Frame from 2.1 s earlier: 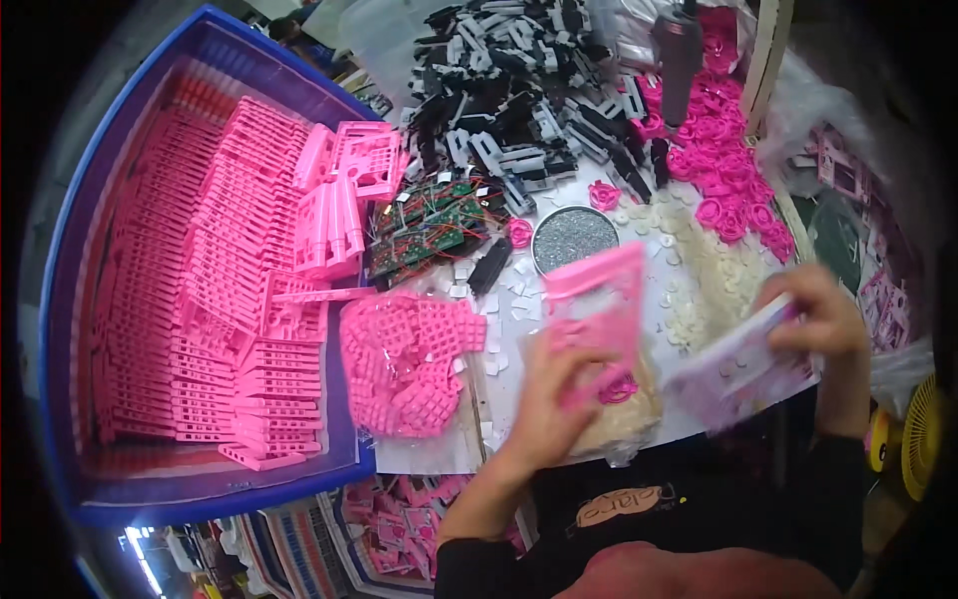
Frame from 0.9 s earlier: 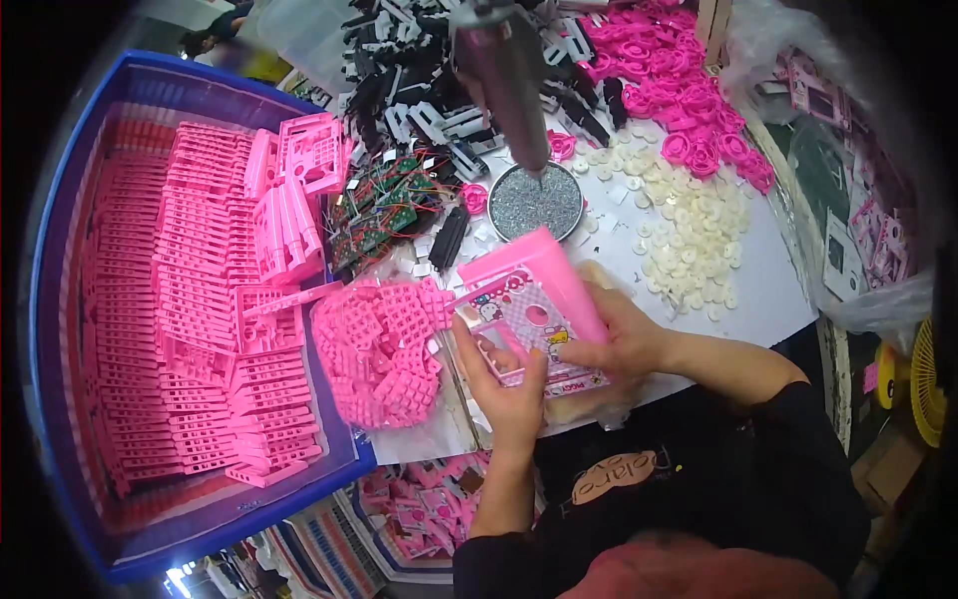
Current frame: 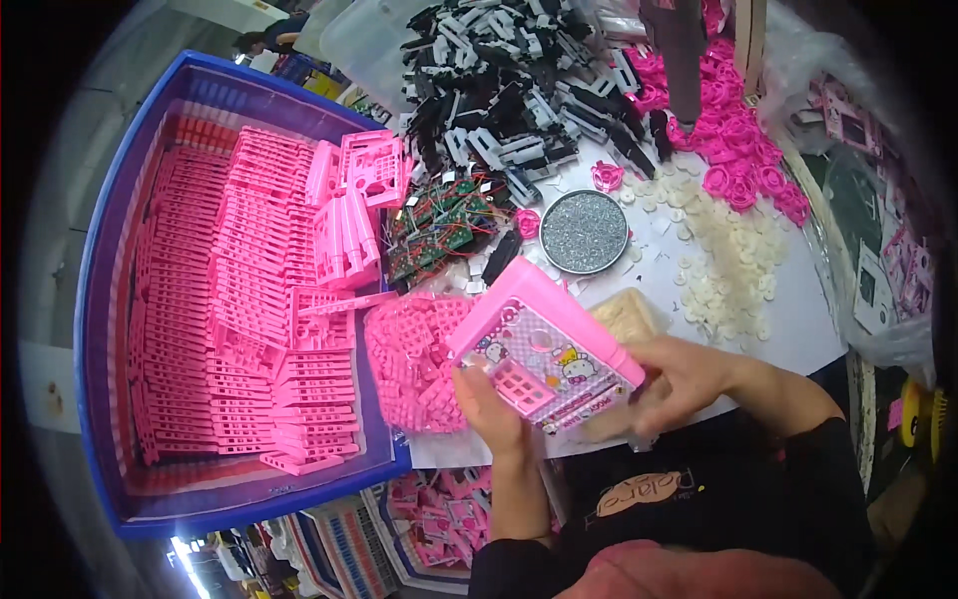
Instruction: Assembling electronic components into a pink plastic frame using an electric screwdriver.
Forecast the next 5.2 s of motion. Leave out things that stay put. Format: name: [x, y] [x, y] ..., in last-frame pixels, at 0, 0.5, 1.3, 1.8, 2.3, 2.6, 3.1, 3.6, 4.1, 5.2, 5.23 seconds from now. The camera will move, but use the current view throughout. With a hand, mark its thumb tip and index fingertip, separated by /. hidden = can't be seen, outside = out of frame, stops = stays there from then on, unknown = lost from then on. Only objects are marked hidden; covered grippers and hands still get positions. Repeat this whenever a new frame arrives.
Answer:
pink plastic frame: [545, 341] [550, 334] [583, 315] [603, 362] [608, 361] [601, 368] [601, 364] [609, 361] [608, 360] stops
electric screwdriver: [678, 52] [678, 52] [678, 52] [678, 52] [678, 52] [678, 52] [678, 52] [678, 52] [678, 52] [745, 273] [750, 282]
small white plastic disc: hidden hidden hidden hidden hidden [652, 269] [623, 366] hidden hidden hidden hidden
left hand: [464, 368]/[484, 348] [469, 353]/[487, 338] [532, 354]/[527, 331] [576, 420]/[600, 399] [617, 411]/[626, 372] [618, 383]/[614, 361] [624, 384]/[620, 365] [614, 401]/[615, 377] [610, 390]/[608, 364] [636, 380]/[628, 376] [635, 381]/[629, 376]
right hand: [622, 416]/[600, 395] [613, 374]/[598, 344] [640, 315]/[628, 285] [656, 380]/[646, 348] [682, 285]/[684, 274] [657, 279]/[661, 269] [636, 363]/[637, 352] [641, 365]/[635, 351] [640, 358]/[634, 338] [662, 353]/[643, 301] [657, 360]/[641, 310]

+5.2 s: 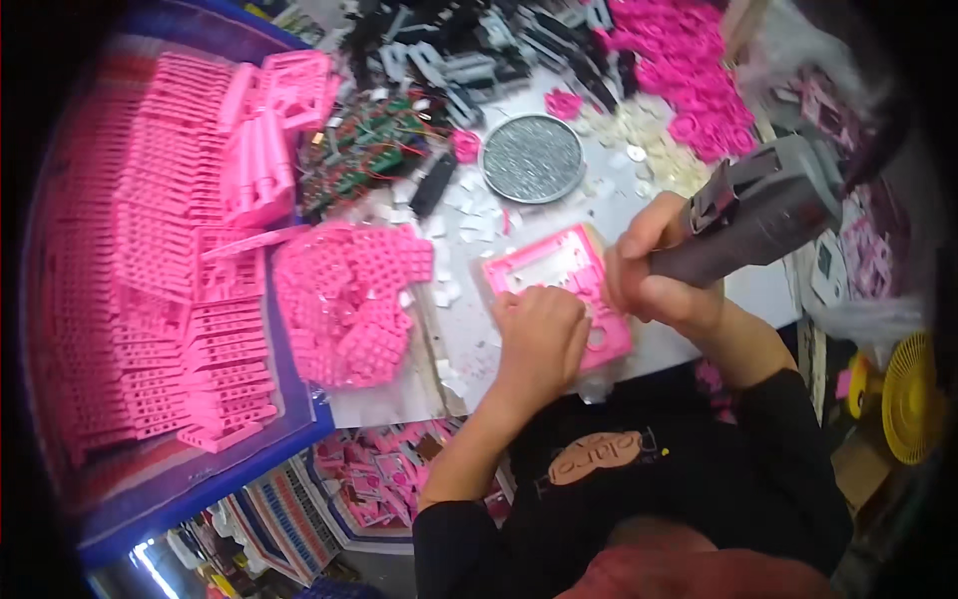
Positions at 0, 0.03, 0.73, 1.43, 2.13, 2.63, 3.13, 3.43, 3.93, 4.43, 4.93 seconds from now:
electric screwdriver: [744, 217] [751, 228] [686, 252] [693, 131] [681, 62] stops
pink button keypad: hidden hidden hidden hidden [559, 334] [536, 316] [532, 307] [529, 299] [529, 308] [532, 299] [529, 309]
left hand: [588, 324]/[581, 319] [587, 325]/[582, 320] [584, 339]/[574, 315] [447, 262]/[446, 238] [510, 345]/[517, 326] [498, 351]/[506, 339] [482, 342]/[489, 330] [400, 183]/[399, 182] [335, 179]/[312, 194] [318, 142]/[308, 145] [363, 237]/[353, 208]
right hand: [644, 294]/[624, 233] [638, 301]/[621, 242] [590, 306]/[592, 270] [610, 216]/[593, 174] [566, 341]/[525, 302] [532, 317]/[523, 294] [567, 397]/[524, 325] [565, 385]/[519, 315] [572, 386]/[522, 324] [572, 376]/[522, 317] [529, 243]/[493, 222]

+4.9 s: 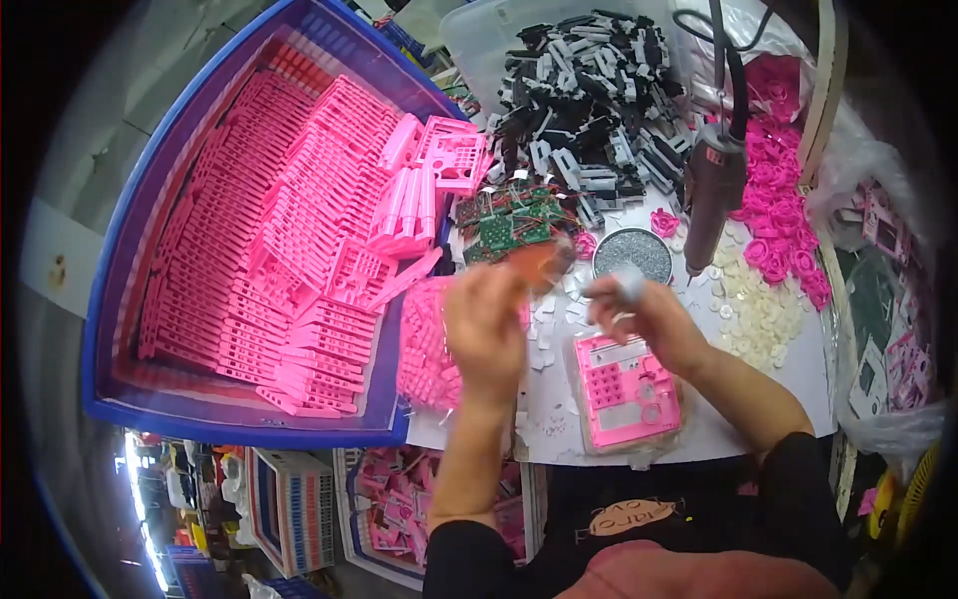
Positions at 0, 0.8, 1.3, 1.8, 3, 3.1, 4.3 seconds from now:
circuit board with wires: [534, 267] [511, 353] [528, 369] [533, 380] [632, 458] [629, 457] [615, 385]
left hand: [502, 291]/[502, 269] [496, 362]/[517, 356] [513, 373]/[533, 374] [514, 381]/[539, 360] [605, 455]/[620, 443] [604, 459]/[617, 447] [606, 424]/[603, 405]
right hand: [614, 324]/[593, 306] [658, 302]/[641, 309] [606, 394]/[591, 365] [608, 348]/[606, 347] [646, 486]/[603, 410] [636, 484]/[591, 417] [619, 376]/[607, 348]

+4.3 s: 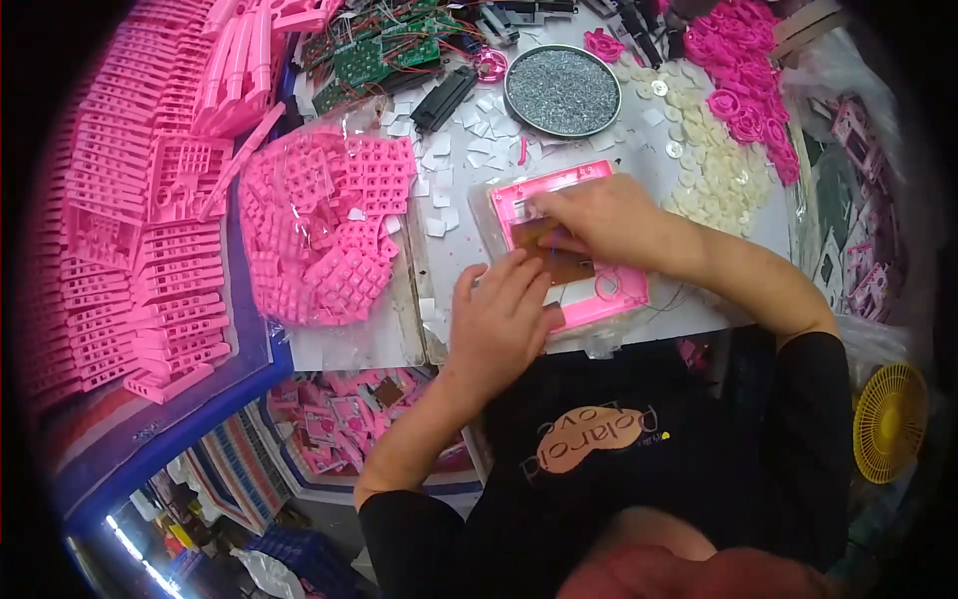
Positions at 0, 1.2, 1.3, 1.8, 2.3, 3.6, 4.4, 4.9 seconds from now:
electric screwdriver: hidden hidden hidden hidden hidden hidden [744, 103] [704, 200]
left hand: [548, 305]/[541, 280] [533, 105]/[526, 96] [534, 119]/[531, 120] [552, 70]/[531, 70] [536, 103]/[530, 99] [504, 259]/[503, 253] [544, 270]/[538, 254] [545, 273]/[544, 265]
right hand: [555, 237]/[534, 200] [555, 313]/[547, 255] [553, 311]/[542, 261] [550, 309]/[548, 252] [548, 310]/[540, 256] [553, 314]/[542, 296] [605, 184]/[578, 121] [565, 275]/[554, 226]

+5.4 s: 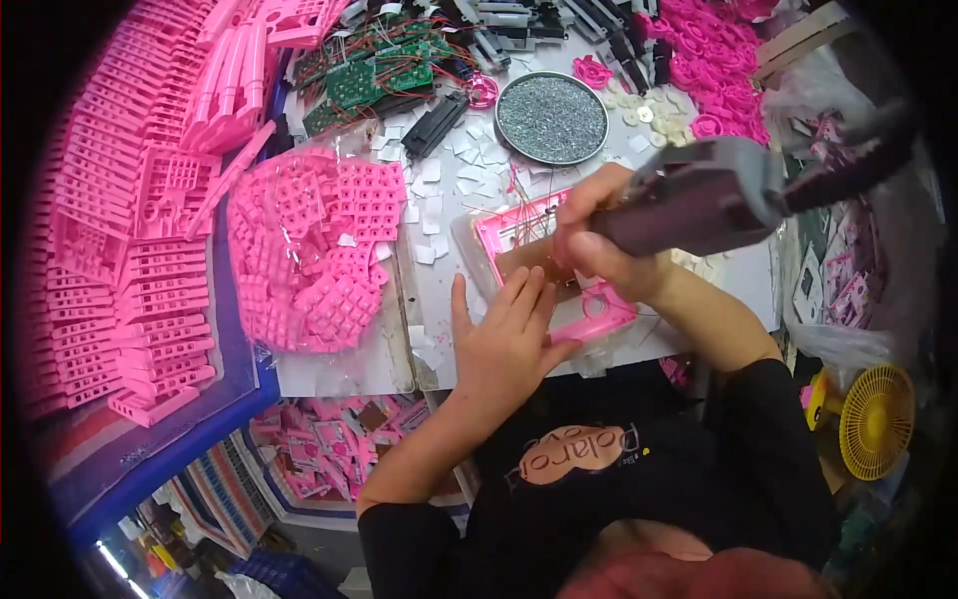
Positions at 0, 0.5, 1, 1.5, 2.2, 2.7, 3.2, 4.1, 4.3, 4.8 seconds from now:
electric screwdriver: [686, 205] [620, 217] [785, 159] [774, 228] [801, 209] [734, 184] [617, 191] [699, 237] [683, 246] [659, 284]
left hand: [571, 344]/[547, 291] [566, 328]/[557, 293] [551, 107]/[547, 106] [603, 283]/[599, 276] [617, 246]/[610, 238] [539, 93]/[526, 96] [507, 91]/[501, 98] [536, 301]/[526, 300] [533, 312]/[524, 304] [529, 346]/[517, 342]
right hand: [561, 249]/[569, 212] [524, 271]/[530, 240] [712, 172]/[693, 130] [757, 251]/[742, 207] [742, 230]/[721, 176] [626, 224]/[623, 183] [498, 264]/[503, 229] [553, 313]/[549, 272] [558, 313]/[560, 277] [536, 329]/[539, 311]

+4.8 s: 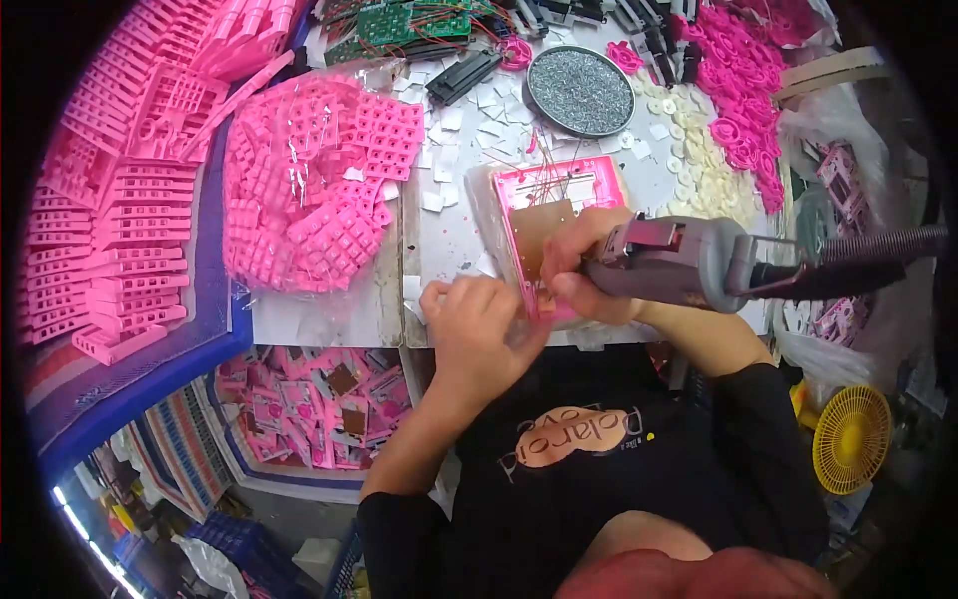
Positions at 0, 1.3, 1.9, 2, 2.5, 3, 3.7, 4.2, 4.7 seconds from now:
electric screwdriver: [671, 262] hidden [766, 142] [766, 142] [766, 142] [766, 142] [766, 142] [766, 142] hidden
left hand: [529, 310]/[519, 303] [526, 297]/[527, 291] [538, 288]/[537, 278] [538, 285]/[540, 275] [533, 288]/[536, 281] [537, 289]/[536, 285] [537, 276]/[538, 267] [526, 276]/[525, 266] [489, 304]/[482, 310]
right hand: [547, 288]/[553, 268] [563, 288]/[558, 274] [564, 284]/[561, 271] [564, 284]/[562, 271] [563, 278]/[567, 270] [559, 263]/[556, 248] [567, 305]/[558, 291] [575, 311]/[562, 295] [568, 323]/[546, 284]

